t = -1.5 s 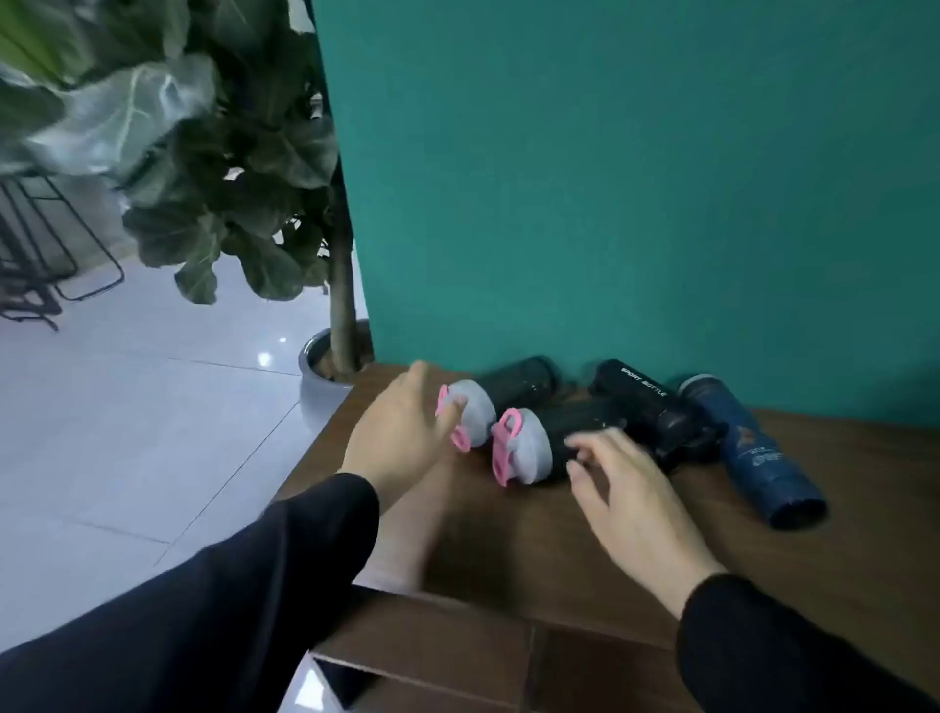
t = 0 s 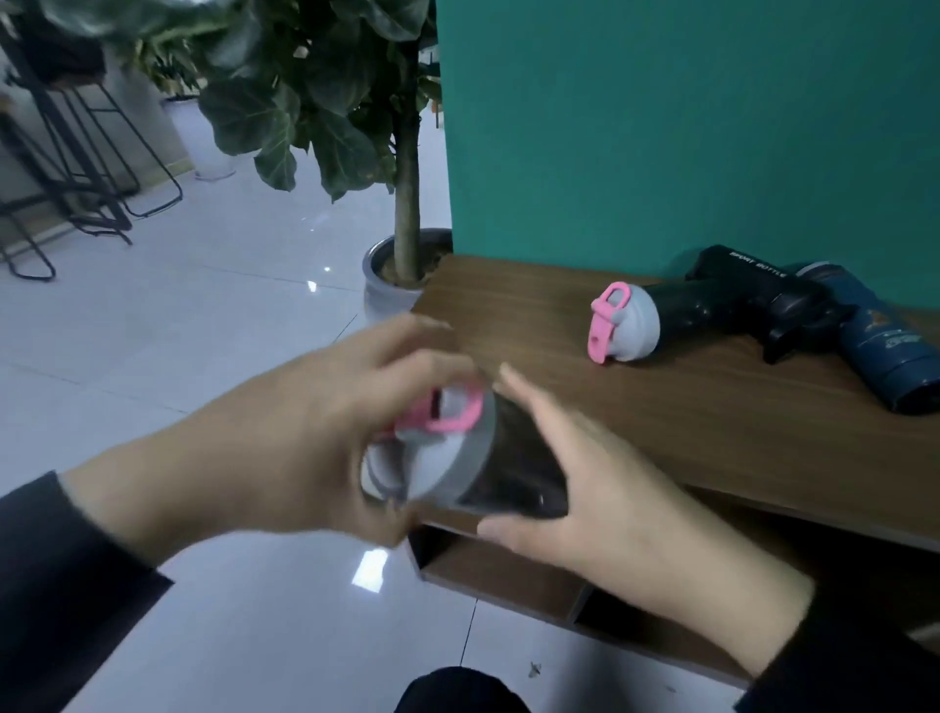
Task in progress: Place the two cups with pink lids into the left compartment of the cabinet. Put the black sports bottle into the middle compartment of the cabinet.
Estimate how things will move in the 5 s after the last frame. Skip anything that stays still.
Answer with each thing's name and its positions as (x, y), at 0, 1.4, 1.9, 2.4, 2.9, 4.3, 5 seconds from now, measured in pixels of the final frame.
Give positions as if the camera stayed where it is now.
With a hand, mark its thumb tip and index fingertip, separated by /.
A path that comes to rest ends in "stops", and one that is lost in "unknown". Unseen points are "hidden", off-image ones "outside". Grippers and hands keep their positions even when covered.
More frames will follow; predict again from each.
shaker cup with pink and grey lid: (463, 453) (457, 471) stops
shaker cup with pink and grey lid: (658, 318) (658, 318) (636, 319) (623, 306) (598, 562) (550, 497) (550, 497)
left hand: (414, 512)/(478, 378) (430, 515)/(436, 491) (527, 526)/(543, 517) (514, 523)/(546, 512) (550, 608)/(568, 539) (507, 483)/(522, 504) (535, 480)/(554, 515)
right hand: (482, 531)/(494, 356) (466, 547)/(465, 513) (645, 354)/(645, 268) (601, 365)/(644, 268) (544, 625)/(614, 531) (669, 552)/(657, 568) (772, 272)/(843, 324)

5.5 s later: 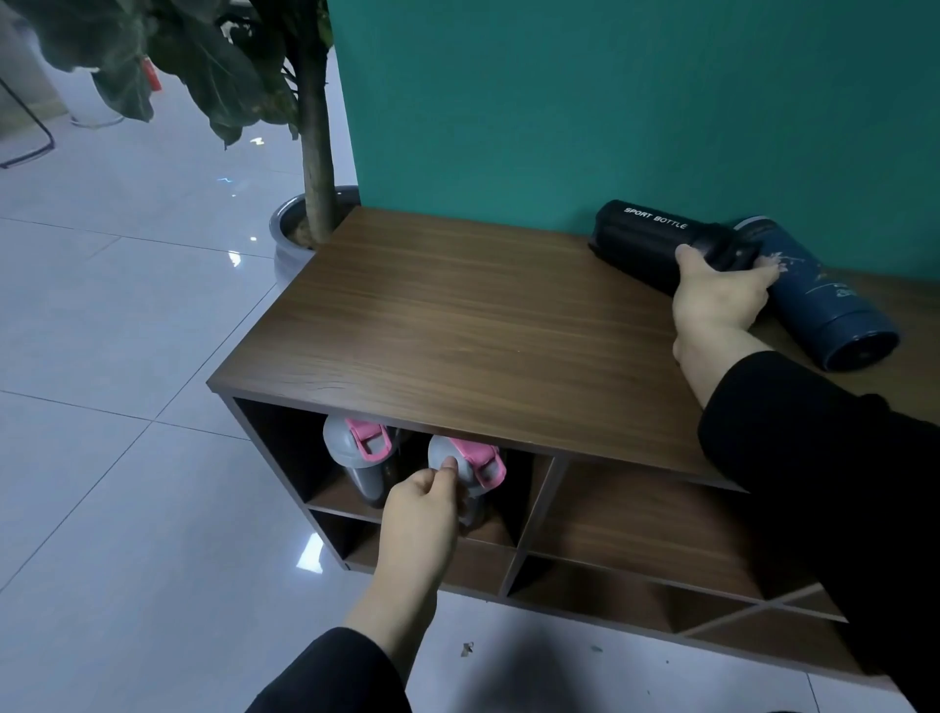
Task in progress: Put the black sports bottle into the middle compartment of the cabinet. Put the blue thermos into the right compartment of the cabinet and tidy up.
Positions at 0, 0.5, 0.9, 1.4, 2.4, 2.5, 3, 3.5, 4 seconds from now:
black sports bottle: (673, 247) (732, 580) (688, 612) (633, 522) (607, 509) stops
blue thermos: (815, 294) (815, 294) (815, 294) (815, 294) (815, 294) (815, 294) (714, 273) outside (817, 650)
left hand: (447, 459)/(468, 498) (651, 653)/(590, 522) (687, 694)/(643, 566) (627, 582)/(589, 498) (585, 560)/(592, 580) (586, 561)/(600, 574) (565, 549)/(583, 549) (757, 668)/(706, 521) (763, 701)/(722, 589)
right hand: (686, 238)/(752, 256) (722, 660)/(804, 472) (660, 701)/(705, 578) (594, 556)/(614, 518) (633, 596)/(650, 639) (697, 543)/(726, 610) (703, 324)/(761, 292) outside (751, 674)/(807, 622)

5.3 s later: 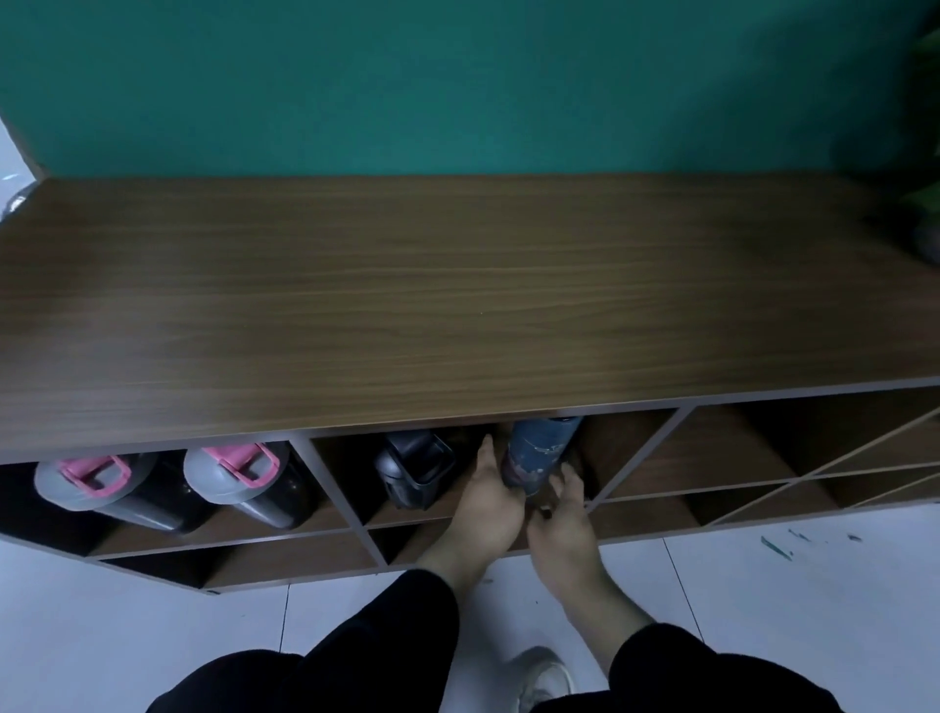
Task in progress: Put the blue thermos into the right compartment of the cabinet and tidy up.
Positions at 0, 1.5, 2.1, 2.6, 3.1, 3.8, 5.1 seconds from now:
shaker cup with pink and grey lid: (250, 481) (250, 481) (250, 481) (250, 481) (251, 475) (272, 467) (272, 467)
left hand: (525, 484)/(492, 432) (424, 527)/(387, 483) (428, 504)/(394, 455) (237, 567)/(241, 541) (226, 492)/(252, 473) (152, 534)/(194, 509) outside/(83, 489)
right hand: (530, 507)/(559, 459) (440, 495)/(441, 446) (451, 505)/(452, 446) (295, 548)/(270, 578) (269, 486)/(270, 485) (236, 560)/(232, 573) (135, 543)/(174, 473)

